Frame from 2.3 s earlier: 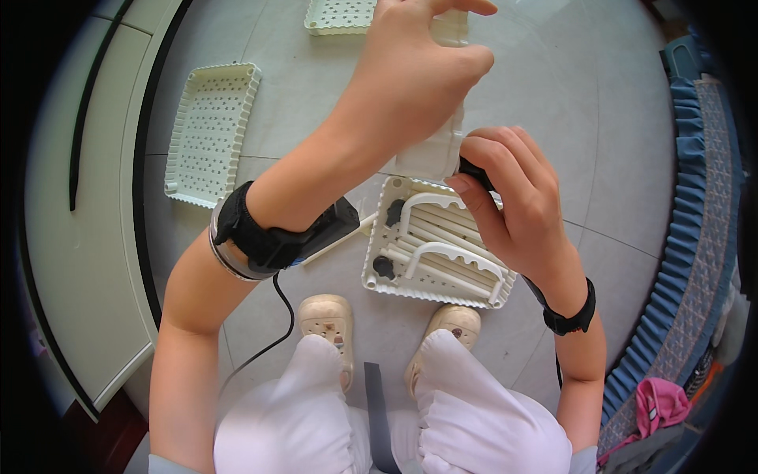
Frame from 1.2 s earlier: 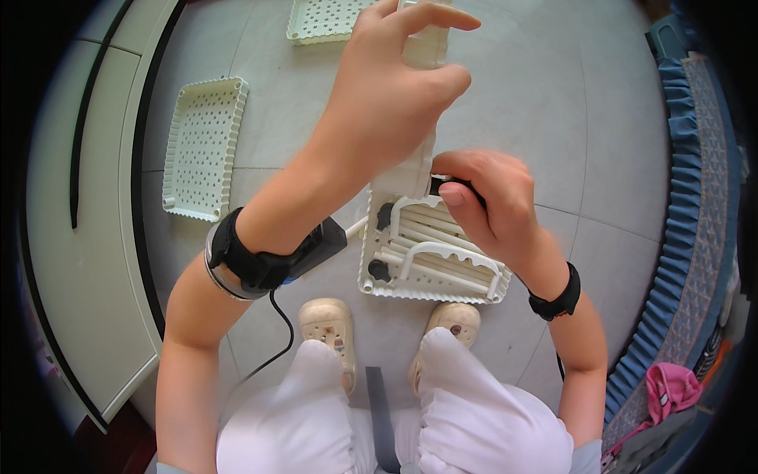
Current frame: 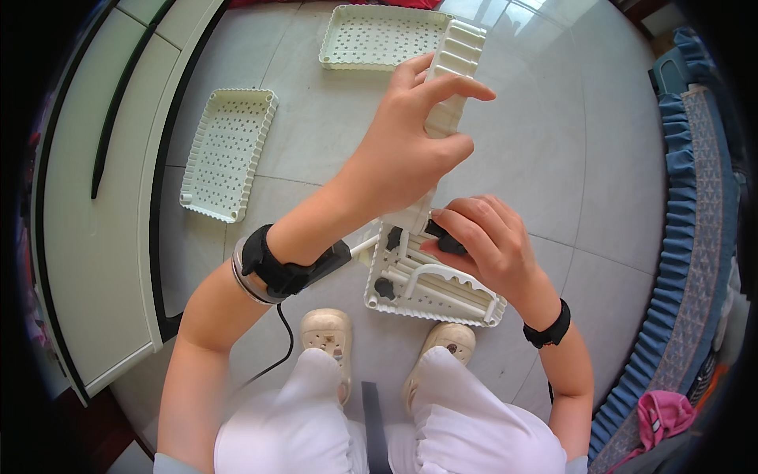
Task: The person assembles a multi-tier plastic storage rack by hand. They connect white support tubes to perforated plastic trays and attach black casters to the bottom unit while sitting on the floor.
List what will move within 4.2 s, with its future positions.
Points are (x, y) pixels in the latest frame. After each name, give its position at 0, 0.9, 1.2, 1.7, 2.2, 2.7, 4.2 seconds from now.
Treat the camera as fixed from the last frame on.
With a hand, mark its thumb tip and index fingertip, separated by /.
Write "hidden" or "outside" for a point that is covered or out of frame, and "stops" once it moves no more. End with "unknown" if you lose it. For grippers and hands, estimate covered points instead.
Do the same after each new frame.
white perforated base tray: (441, 113) (421, 172) (416, 195) (430, 174) (441, 119) (495, 159) (483, 138)
black caster wheel: (450, 235) (450, 237) (454, 231) (460, 227) (437, 233) (482, 260) (471, 230)
black caster wheel: (385, 288) (385, 288) (377, 284) (415, 264) (457, 242) (511, 214) (495, 225)
left hand: (450, 142)/(487, 100) (453, 151)/(477, 98) (454, 151)/(470, 102) (467, 147)/(496, 101) (417, 158)/(439, 77) (497, 229)/(504, 141) (466, 203)/(499, 175)
right hand: (427, 241)/(439, 218) (465, 223)/(466, 219) (393, 296)/(387, 289) (392, 294)/(387, 286) (453, 253)/(443, 235) (497, 211)/(494, 184) (481, 222)/(484, 208)

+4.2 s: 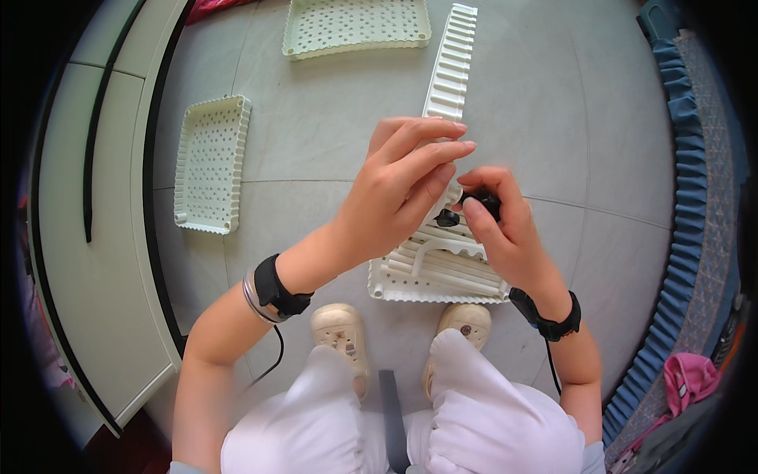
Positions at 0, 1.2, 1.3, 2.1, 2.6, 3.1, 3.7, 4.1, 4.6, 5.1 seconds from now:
white perforated base tray: (445, 107) (436, 120) (434, 116) (394, 130) (404, 83) (531, 176) (495, 93) (452, 89) (424, 69) (440, 63)
black caster wheel: (447, 218) (431, 225) (428, 225) (433, 221) (445, 171) (446, 184) (446, 194) hidden hidden hidden
black caster wheel: (482, 205) (458, 203) (456, 202) (375, 171) (383, 198) (380, 315) hidden hidden hidden hidden
left hand: (437, 186)/(471, 148) (444, 163)/(448, 114) (444, 161)/(449, 112) (369, 134)/(350, 99) (371, 145)/(362, 92) (457, 263)/(458, 253) (381, 177)/(381, 162) (442, 117)/(452, 69) (470, 119)/(474, 89) (472, 114)/(480, 90)
right hand: (460, 206)/(463, 188) (459, 195)/(458, 192) (463, 188)/(456, 195) (473, 185)/(448, 191) (492, 171)/(473, 174) (560, 173)/(548, 161) (464, 181)/(460, 174) (415, 181)/(410, 166) (419, 216)/(423, 211) (393, 237)/(389, 226)

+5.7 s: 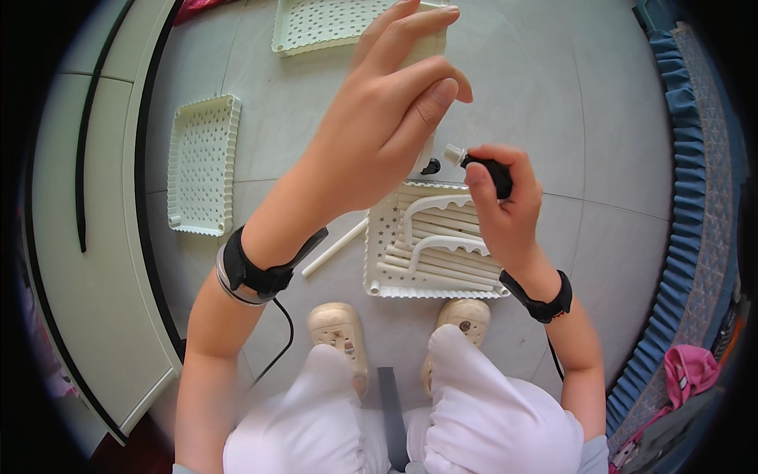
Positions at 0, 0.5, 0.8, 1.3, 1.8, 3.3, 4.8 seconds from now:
white perforated base tray: (420, 65) (424, 54) (423, 60) (434, 66) (438, 69) (398, 87) (549, 124)
black caster wheel: hidden (456, 54) (456, 60) (466, 64) (464, 68) hidden hidden
black caster wheel: (431, 167) (433, 165) (435, 164) (437, 162) hidden hidden (460, 155)
black caster wheel: (488, 173) (490, 170) (477, 180) (461, 195) (459, 186) (486, 252) (538, 240)
left hand: (450, 91)/(458, 90) (443, 92)/(457, 101) (445, 96)/(457, 104) (451, 112)/(445, 130) (435, 108)/(431, 125) (470, 222)/(476, 159) (350, 233)/(361, 202)
right hand: (459, 170)/(468, 157) (456, 159)/(466, 146) (442, 176)/(452, 160) (425, 195)/(445, 177) (455, 167)/(452, 170) (549, 140)/(514, 123) (614, 161)/(602, 123)

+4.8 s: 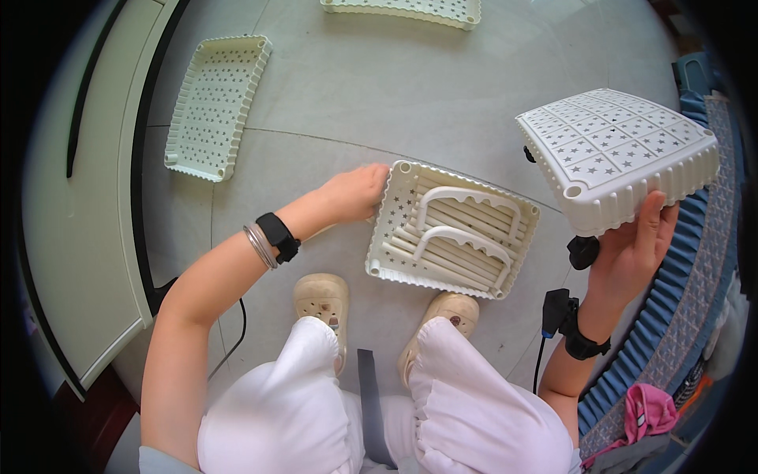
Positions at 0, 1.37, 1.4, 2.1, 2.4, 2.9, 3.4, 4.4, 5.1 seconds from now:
white perforated base tray: (616, 154) (618, 162) (627, 166) (567, 74) (591, 97) (579, 109) (599, 113) (625, 148) (512, 98)
black caster wheel: hidden hidden hidden (613, 24) (638, 50) (616, 37) (624, 44) hidden (577, 26)
black caster wheel: (529, 154) (536, 159) (547, 160) (616, 107) (615, 119) hidden hidden hidden (575, 115)
black caster wheel: (583, 251) (585, 246) (591, 247) (587, 196) (585, 201) (583, 210) (579, 220) (598, 254) (509, 197)
white tray filled with tubes: (452, 229) (442, 199) (442, 196) (415, 186) (434, 192) (436, 203) (436, 202) (430, 200) (446, 204)
left hand: (371, 203)/(389, 174) (401, 189)/(429, 161) (398, 188)/(425, 159) (391, 184)/(411, 148) (410, 206)/(415, 164) (400, 250)/(433, 216) (400, 252)/(437, 218) (411, 164)/(410, 159) (427, 102)/(404, 66)
right hand: (662, 203)/(656, 168) (663, 196)/(658, 168) (657, 193)/(654, 168) (545, 159)/(556, 158) (567, 166)/(572, 168) (561, 175)/(564, 179) (591, 176)/(588, 180) (637, 207)/(634, 180) (494, 187)/(500, 177)

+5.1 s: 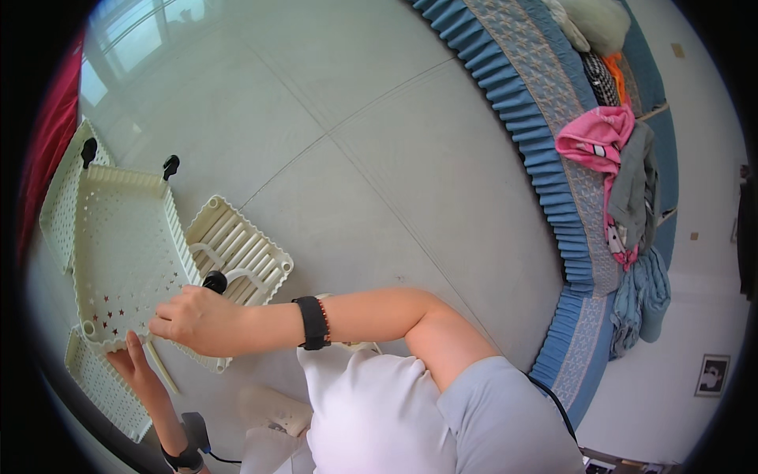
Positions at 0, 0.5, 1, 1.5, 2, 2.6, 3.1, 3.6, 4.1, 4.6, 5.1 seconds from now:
white perforated base tray: (130, 255) (118, 258) (114, 284) (114, 323) (121, 319) (159, 280) (138, 301) (117, 280) (146, 199) (232, 147) (242, 151)
black caster wheel: (89, 150) (73, 160) (93, 153) (61, 210) (56, 221) (93, 231) (74, 251) hidden hidden hidden hidden
black caster wheel: (172, 166) (158, 161) (151, 206) (131, 270) (134, 256) (146, 181) (126, 205) (155, 197) (174, 193) (186, 190) (193, 188)
black caster wheel: (214, 282) (205, 286) hidden hidden hidden (264, 279) (228, 297) (261, 248) (286, 217) (303, 195) (312, 199)
white tray filled with tubes: (235, 267) (235, 267) (235, 267) (235, 267) (235, 267) (235, 267) (235, 267) (235, 267) (235, 267) (235, 303) (219, 322)
left hand: (122, 333)/(105, 321) (128, 339)/(113, 327) (146, 357)/(118, 345) (169, 386)/(115, 370) (172, 380)/(133, 356) unknown
right hand: (176, 330)/(167, 325) (175, 337)/(164, 332) (214, 345)/(193, 342) (236, 356)/(224, 352) (231, 351)/(226, 345) (253, 309)/(247, 309) (225, 322)/(215, 320) (154, 222)/(155, 230) (249, 148)/(234, 119) (311, 132)/(298, 127) (334, 139)/(330, 139)

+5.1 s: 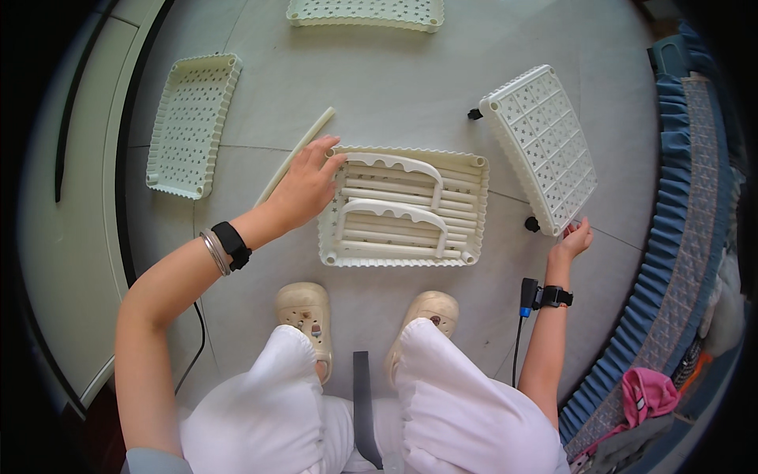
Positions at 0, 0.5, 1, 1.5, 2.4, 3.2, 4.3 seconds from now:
white support tube: (293, 154) (293, 154) (294, 144) (348, 145) (463, 236) (506, 234) (539, 240)
white plastic handle: (394, 210) (400, 223) (391, 226) (434, 173) (502, 218) stops
white plastic handle: (392, 161) (392, 161) (392, 161) (392, 161) (392, 161) (410, 109) (378, 109)
white perforated tray: (193, 126) (193, 126) (193, 126) (193, 126) (193, 126) (193, 126) (307, 82)
left hand: (331, 181)/(344, 156) (357, 225)/(365, 210) (297, 149)/(296, 136) (353, 156)/(349, 155) (442, 268)/(438, 264) (364, 135)/(366, 122) (306, 142)/(308, 132)
right hand: (585, 216)/(578, 211) (432, 226)/(435, 213) (434, 235)/(430, 221) (463, 216)/(468, 205) (452, 243)/(439, 238) (491, 240)/(506, 236) (532, 233)/(533, 231)

